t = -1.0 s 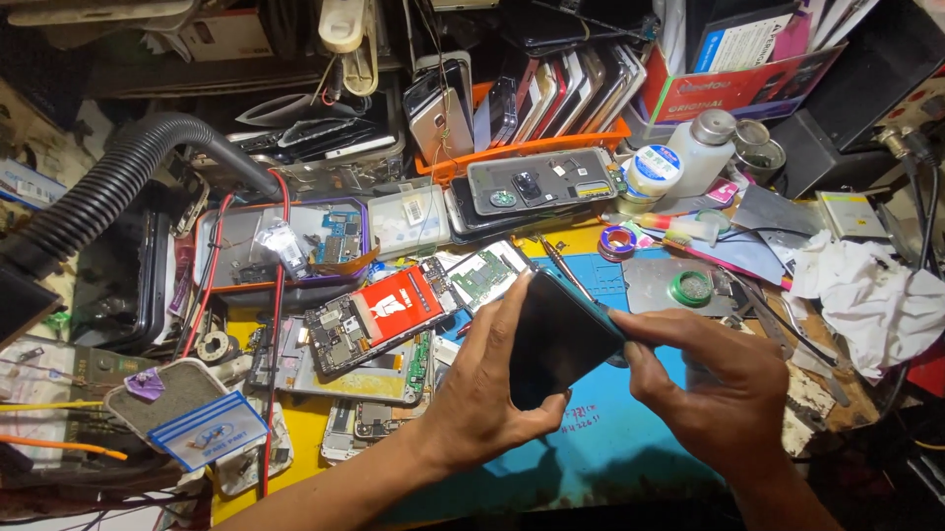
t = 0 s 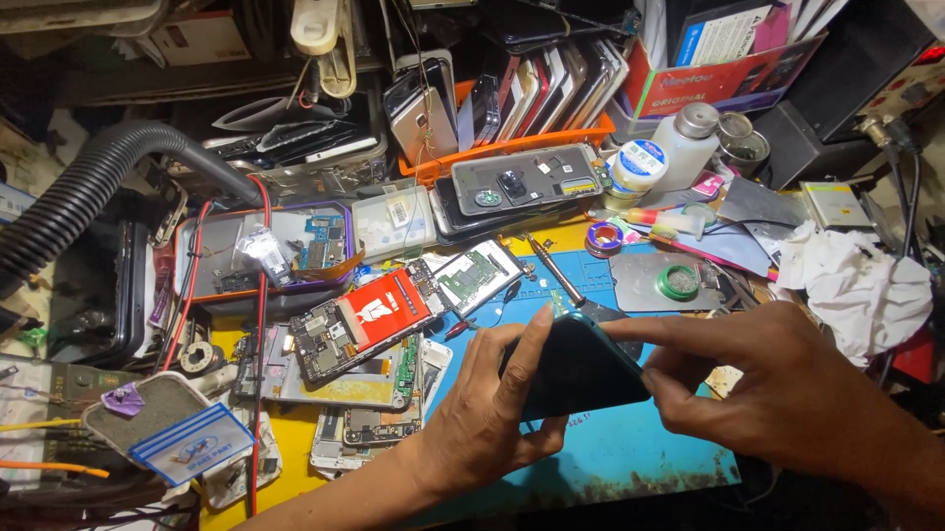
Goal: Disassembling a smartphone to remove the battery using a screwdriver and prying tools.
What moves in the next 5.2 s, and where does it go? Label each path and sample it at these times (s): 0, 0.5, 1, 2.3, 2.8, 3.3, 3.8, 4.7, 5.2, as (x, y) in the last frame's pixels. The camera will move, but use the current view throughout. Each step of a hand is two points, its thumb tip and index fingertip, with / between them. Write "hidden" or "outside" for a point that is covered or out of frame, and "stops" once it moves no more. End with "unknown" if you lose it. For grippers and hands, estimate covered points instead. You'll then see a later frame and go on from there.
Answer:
smartphone body with black battery: (573, 366) (571, 364) (567, 361) (474, 319) (451, 304) (457, 308) (461, 311) (500, 312) (507, 315)
teal phone midframe: hidden hidden hidden (474, 308) (449, 295) (455, 299) (460, 302) (509, 302) (523, 301)
left hand: (565, 407)/(543, 320) (566, 408)/(539, 312) (558, 403)/(535, 306) (428, 257)/(520, 274) (394, 255)/(480, 248) (411, 249)/(478, 248) (407, 259)/(488, 254) (516, 321)/(500, 264) (528, 339)/(506, 265)
right hand: (661, 382)/(602, 321) (645, 365)/(571, 309) (620, 339)/(558, 312) (519, 249)/(504, 221) (488, 294)/(487, 268) (486, 302)/(494, 288) (491, 305)/(501, 296) (516, 304)/(498, 226) (525, 319)/(504, 235)

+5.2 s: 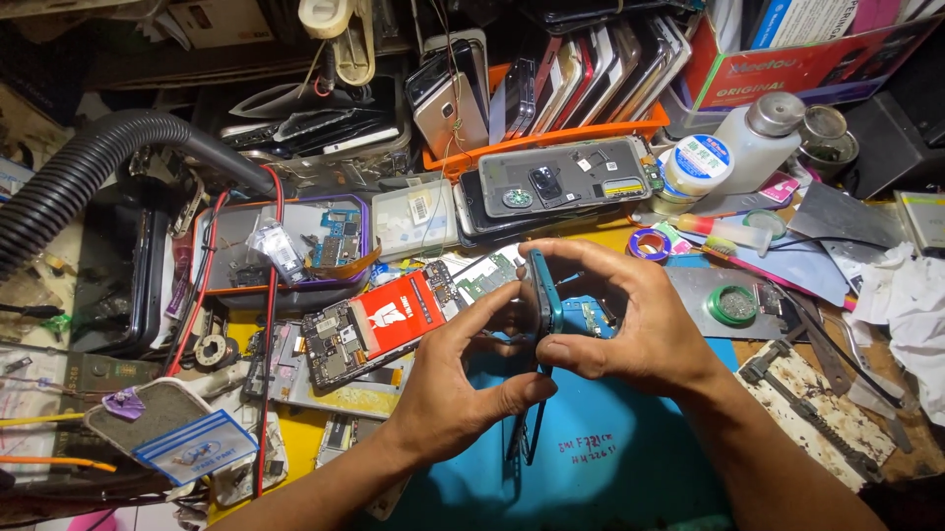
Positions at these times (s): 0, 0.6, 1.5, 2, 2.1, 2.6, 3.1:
smartphone body with black battery: (526, 342) (527, 341) (488, 332) (455, 316) (456, 315) (458, 317) (450, 321)
teal phone midframe: (545, 327) (554, 329) (561, 337) (674, 188) (712, 173) (694, 120) (626, 141)
left hand: (546, 379)/(529, 282) (546, 382)/(527, 281) (452, 298)/(530, 309) (390, 273)/(503, 284) (391, 274)/(504, 285) (397, 274)/(507, 285) (386, 280)/(503, 287)
right hand: (546, 350)/(530, 247) (552, 345)/(529, 250) (590, 277)/(538, 226) (755, 196)/(793, 118) (767, 194)/(847, 138) (757, 178)/(817, 147) (622, 200)/(610, 170)

